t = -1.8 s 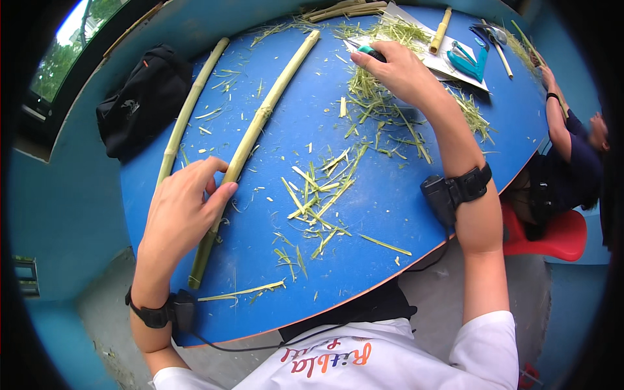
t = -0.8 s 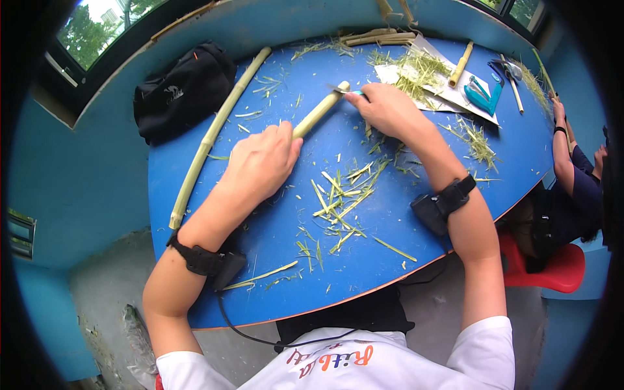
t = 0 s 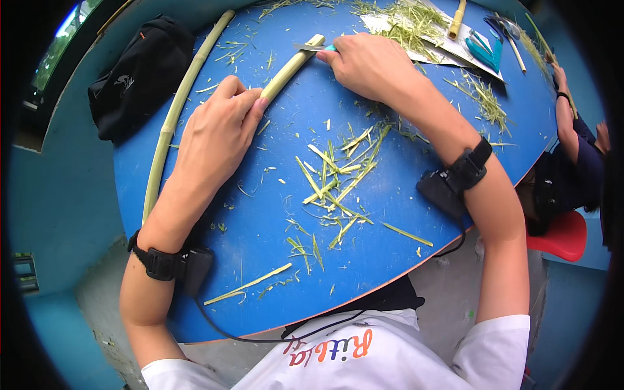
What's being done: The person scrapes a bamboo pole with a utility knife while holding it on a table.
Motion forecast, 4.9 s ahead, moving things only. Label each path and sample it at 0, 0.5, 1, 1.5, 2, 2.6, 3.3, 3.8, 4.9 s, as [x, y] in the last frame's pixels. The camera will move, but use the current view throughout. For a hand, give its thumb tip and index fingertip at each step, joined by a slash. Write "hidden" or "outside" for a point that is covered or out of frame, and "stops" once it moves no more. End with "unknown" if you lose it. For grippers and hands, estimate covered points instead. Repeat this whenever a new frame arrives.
partly peeled bamboo pole: [272, 91] [274, 89] [275, 88] [279, 85] [281, 83] [277, 76] [272, 81] [276, 78] [274, 86]
teal and black utility knife: [331, 50] [357, 32] [341, 49] [341, 51] [340, 46] [343, 43] [335, 43] [342, 46] [332, 38]
left hand: [266, 102]/[257, 104] [270, 98]/[267, 91] [272, 99]/[266, 95] [272, 94]/[269, 84] [274, 90]/[270, 90] [272, 86]/[268, 82] [266, 90]/[264, 89] [272, 88]/[269, 86] [270, 103]/[265, 90]
right hand: [323, 55]/[351, 63] [341, 32]/[367, 44] [336, 60]/[358, 61] [342, 60]/[360, 61] [343, 57]/[358, 58] [349, 52]/[356, 50] [344, 52]/[355, 50] [348, 58]/[360, 56] [327, 56]/[343, 55]

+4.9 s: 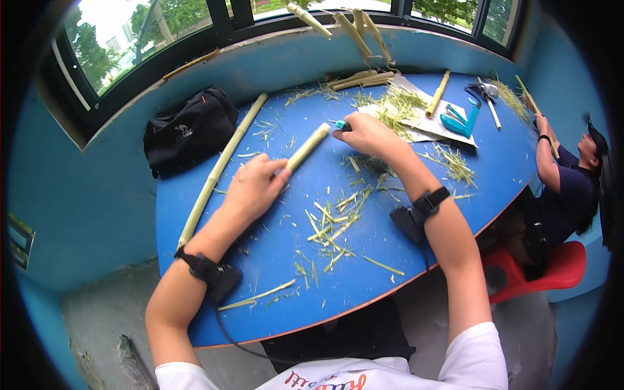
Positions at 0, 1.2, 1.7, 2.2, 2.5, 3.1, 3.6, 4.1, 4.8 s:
partly peeled bamboo pole: [295, 162] [313, 178] [311, 180] [302, 182] [292, 183] [303, 177] [302, 177] [302, 174] [270, 174]
teal and black utility knife: [343, 126] [346, 141] [363, 130] [336, 147] [333, 143] [355, 120] [344, 112] [330, 102] [326, 132]
left hand: [290, 175]/[288, 165] [308, 192]/[308, 179] [307, 190]/[307, 178] [295, 195]/[295, 184] [287, 197]/[286, 184] [297, 186]/[294, 179] [297, 185]/[292, 178] [297, 184]/[291, 178] [263, 184]/[249, 165]
right hand: [338, 141]/[352, 140] [348, 155]/[355, 150] [360, 141]/[367, 138] [342, 160]/[346, 156] [335, 157]/[342, 153] [345, 108]/[356, 107] [359, 98]/[345, 101] [359, 93]/[338, 93] [327, 135]/[324, 125]

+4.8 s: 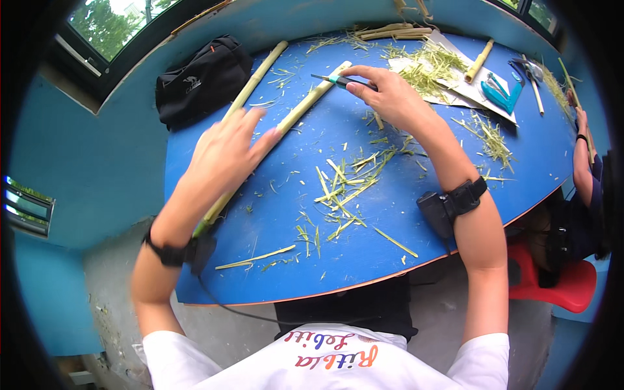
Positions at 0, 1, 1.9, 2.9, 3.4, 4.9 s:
teal and black utility knife: [349, 83] [320, 115] [316, 109] [323, 106] [325, 101] [338, 89]
left hand: [278, 135]/[264, 115] [275, 131]/[273, 127] [276, 132]/[267, 123] [275, 130]/[269, 114] [277, 127]/[271, 111] [277, 141]/[275, 124]
right hand: [351, 86]/[348, 76] [344, 124]/[323, 103] [329, 115]/[313, 97] [337, 114]/[321, 94] [337, 110]/[324, 94] [350, 98]/[340, 79]

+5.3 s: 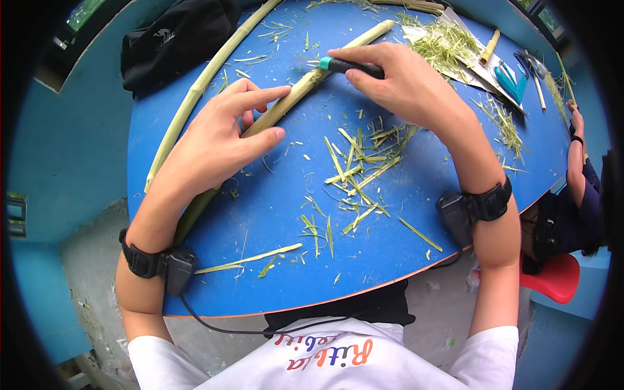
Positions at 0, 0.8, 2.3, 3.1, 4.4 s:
partly peeled bamboo pole: [278, 110] [261, 85] [252, 83] [262, 86] [275, 88]
teal and black utility knife: [339, 65] [315, 76] [300, 60] [314, 74] [322, 76]
left hand: [280, 137]/[286, 93] [266, 99]/[255, 90] [254, 96]/[247, 85] [266, 101]/[258, 88] [275, 106]/[266, 93]
right hand: [359, 75]/[342, 57] [324, 84]/[311, 62] [304, 66]/[315, 55] [313, 83]/[348, 82] [316, 85]/[357, 94]

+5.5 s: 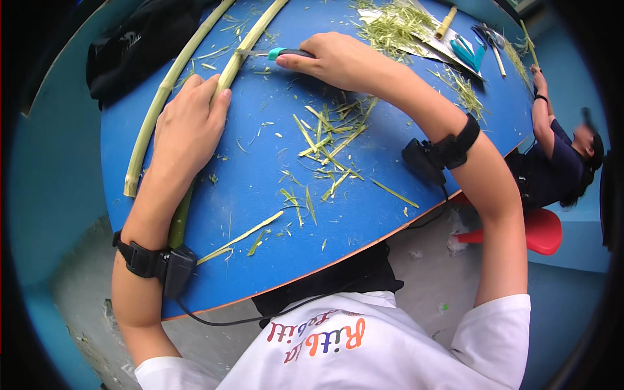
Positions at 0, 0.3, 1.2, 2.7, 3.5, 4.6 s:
partly peeled bamboo pole: [227, 78] [226, 78] [221, 80] [249, 79] [253, 79] [256, 80]
teal and black utility knife: [286, 55] [283, 53] [278, 58] [286, 59] [300, 55] [310, 58]
left hand: [227, 92]/[219, 82] [226, 89]/[219, 80] [223, 93]/[215, 83] [249, 99]/[239, 97] [254, 98]/[237, 94] [257, 99]/[240, 95]
right hand: [277, 65]/[311, 68] [275, 66]/[314, 68] [279, 66]/[314, 67] [278, 68]/[317, 70] [291, 66]/[327, 63] [300, 71]/[338, 71]

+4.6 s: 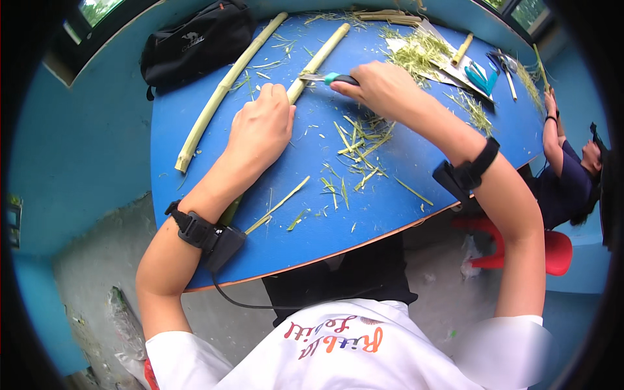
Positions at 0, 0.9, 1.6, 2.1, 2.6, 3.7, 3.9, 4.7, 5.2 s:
teal and black utility knife: [340, 79] [333, 77] [335, 62] [298, 72] [295, 76] [344, 52] [351, 59] [330, 76] [355, 69]
right hand: [332, 89]/[364, 92] [328, 84]/[360, 85] [333, 75]/[364, 79] [317, 81]/[322, 73] [318, 81]/[324, 73] [347, 68]/[363, 66] [351, 74]/[374, 73] [347, 86]/[354, 83] [379, 81]/[385, 81]

